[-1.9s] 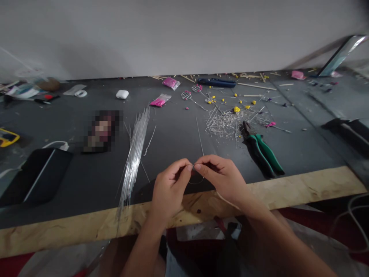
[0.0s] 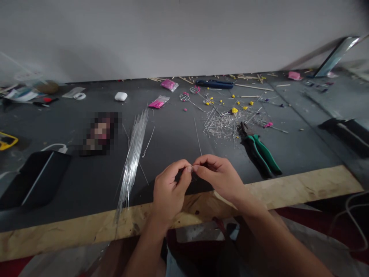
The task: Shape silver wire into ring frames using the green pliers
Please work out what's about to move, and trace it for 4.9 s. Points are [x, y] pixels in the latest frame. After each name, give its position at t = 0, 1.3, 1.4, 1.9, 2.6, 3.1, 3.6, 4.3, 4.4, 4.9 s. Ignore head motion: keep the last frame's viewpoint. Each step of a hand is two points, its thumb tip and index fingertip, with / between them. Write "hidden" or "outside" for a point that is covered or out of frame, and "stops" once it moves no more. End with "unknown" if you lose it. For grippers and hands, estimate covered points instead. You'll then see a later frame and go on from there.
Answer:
silver wire ring: [194, 174] [198, 176] [199, 177] [195, 191] [192, 176] [192, 177] [189, 187] [187, 179] [187, 180] [188, 175]
left hand: [189, 168]/[192, 171] [196, 177]/[196, 176] [195, 176]/[195, 174] [189, 170]/[188, 164] [185, 170]/[187, 171] [186, 171]/[188, 173] [179, 163]/[192, 178] [188, 173]/[187, 166] [187, 172]/[186, 165] [186, 170]/[186, 163]
right hand: [194, 168]/[193, 170] [197, 165]/[199, 168] [197, 166]/[200, 168] [191, 179]/[193, 182] [195, 169]/[192, 171] [194, 170]/[192, 173] [193, 179]/[188, 184] [190, 174]/[188, 183] [190, 174]/[187, 181] [192, 169]/[187, 172]

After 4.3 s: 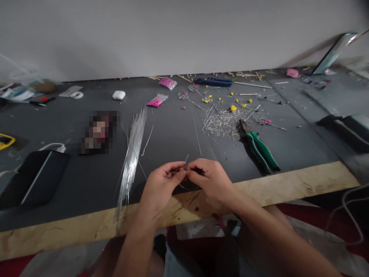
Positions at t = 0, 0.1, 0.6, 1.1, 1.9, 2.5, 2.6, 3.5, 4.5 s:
silver wire ring: [186, 177] [186, 177] [187, 173] [188, 173] [188, 172] [189, 170] [188, 170] [186, 175] [185, 171]
right hand: [189, 172]/[187, 180] [189, 171]/[187, 178] [191, 166]/[186, 170] [190, 165]/[187, 172] [191, 167]/[187, 175] [191, 165]/[187, 170] [192, 165]/[187, 169] [188, 168]/[184, 174] [189, 167]/[183, 170]

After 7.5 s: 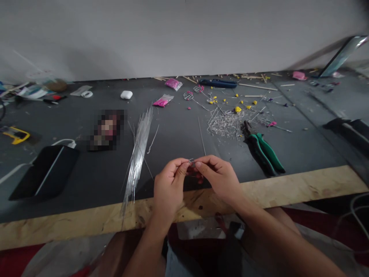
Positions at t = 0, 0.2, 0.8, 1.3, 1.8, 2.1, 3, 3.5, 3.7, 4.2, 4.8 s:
silver wire ring: [192, 167] [193, 167] [193, 168] [193, 167] [192, 166] [192, 166] [201, 173] [191, 168] [183, 163] [183, 159] [184, 159]
green-handled pliers: [259, 147] [259, 147] [259, 147] [259, 147] [259, 147] [259, 147] [261, 146] [261, 146] [265, 156] [224, 198] [217, 193]
left hand: [186, 164]/[189, 163] [186, 163]/[189, 162] [187, 164]/[191, 164] [188, 166]/[192, 163] [187, 164]/[190, 162] [187, 163]/[190, 163] [194, 165]/[197, 166] [184, 163]/[187, 162] [179, 161]/[181, 158] [181, 163]/[187, 158] [181, 162]/[185, 157]

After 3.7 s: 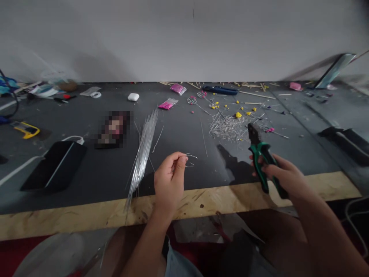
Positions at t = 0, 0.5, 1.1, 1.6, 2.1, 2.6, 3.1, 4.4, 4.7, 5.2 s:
silver wire ring: [187, 161] [188, 157] [188, 158] [188, 159] [187, 158] [189, 159] [190, 159] [185, 165] [186, 172] [186, 169]
green-handled pliers: [264, 158] [225, 194] [219, 189] [218, 187] [216, 187] [215, 186] [215, 185] [220, 191] stops
left hand: [183, 159]/[185, 157] [186, 161]/[191, 156] [185, 160]/[189, 156] [187, 159]/[190, 156] [185, 159]/[189, 157] [185, 159]/[188, 157] [185, 159]/[187, 157] [183, 162]/[188, 164] [178, 163]/[185, 166] [177, 160]/[178, 167]
right hand: [259, 166]/[254, 160] [239, 218]/[221, 204] [227, 208]/[216, 202] [225, 206]/[220, 202] [222, 206]/[213, 198] [222, 204]/[217, 200] [221, 201]/[215, 196] [226, 212]/[212, 202] [228, 216]/[217, 209] [225, 212]/[215, 205]

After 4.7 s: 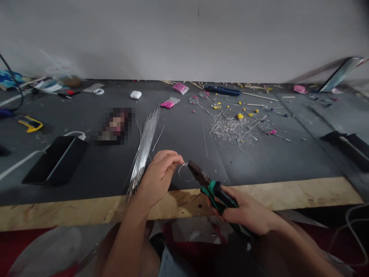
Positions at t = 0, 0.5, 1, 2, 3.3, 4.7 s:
silver wire ring: [185, 171] [185, 168] [185, 162] [188, 156] stops
green-handled pliers: [217, 194] [217, 192] [211, 188] [211, 184] [208, 183] [207, 181]
left hand: [178, 162]/[184, 165] [176, 159]/[178, 166] [185, 162]/[184, 156] [182, 158]/[187, 149] [179, 153]/[181, 152] [181, 153]/[183, 152]
right hand: [225, 217]/[215, 209] [222, 212]/[213, 205] [221, 207]/[215, 202] [217, 204]/[211, 197] [211, 203]/[207, 196] [212, 199]/[209, 194]

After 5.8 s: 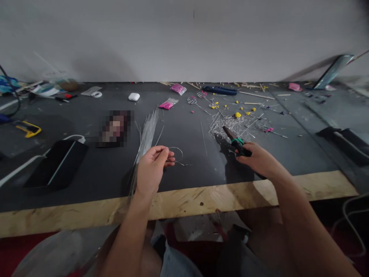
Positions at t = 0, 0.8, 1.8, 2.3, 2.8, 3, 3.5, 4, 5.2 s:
silver wire ring: [175, 155] [169, 174] [183, 161] [183, 161] [183, 161] [183, 161] [183, 161] [183, 161] hidden
green-handled pliers: [240, 146] [241, 155] [238, 151] [240, 151] [239, 151] [245, 152] [231, 168] [220, 164] [203, 170]
straight silver wire: [204, 138] [204, 138] [203, 134] [208, 161] [209, 181] [178, 161] [191, 131] [205, 139] [191, 142]
left hand: [170, 149]/[169, 149] [166, 165]/[165, 166] [212, 159]/[212, 150] [225, 209]/[218, 186] [203, 218]/[211, 209] [164, 183]/[169, 173] [161, 144]/[165, 141] [178, 147]/[181, 144] [173, 151]/[175, 147]
right hand: [236, 157]/[235, 155] [185, 166]/[183, 166] [237, 159]/[240, 151] [237, 160]/[239, 153] [237, 160]/[239, 152] [245, 158]/[241, 152] [235, 179]/[223, 165] [222, 181]/[220, 174] [205, 184]/[198, 177]

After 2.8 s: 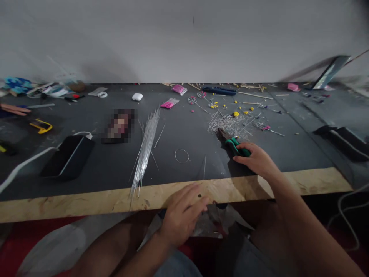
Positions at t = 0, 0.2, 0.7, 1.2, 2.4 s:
green-handled pliers: [235, 147] [239, 146] [224, 159] [214, 154] [198, 160]
straight silver wire: [205, 171] [176, 151] [188, 126] [201, 133] [188, 136]
left hand: [200, 207]/[207, 199] [164, 173]/[169, 165] [161, 138]/[165, 135] [177, 141]/[180, 138] [172, 144]/[174, 141]
right hand: [234, 156]/[236, 149] [240, 153]/[237, 148] [230, 171]/[219, 159] [217, 172]/[215, 166] [201, 176]/[195, 169]

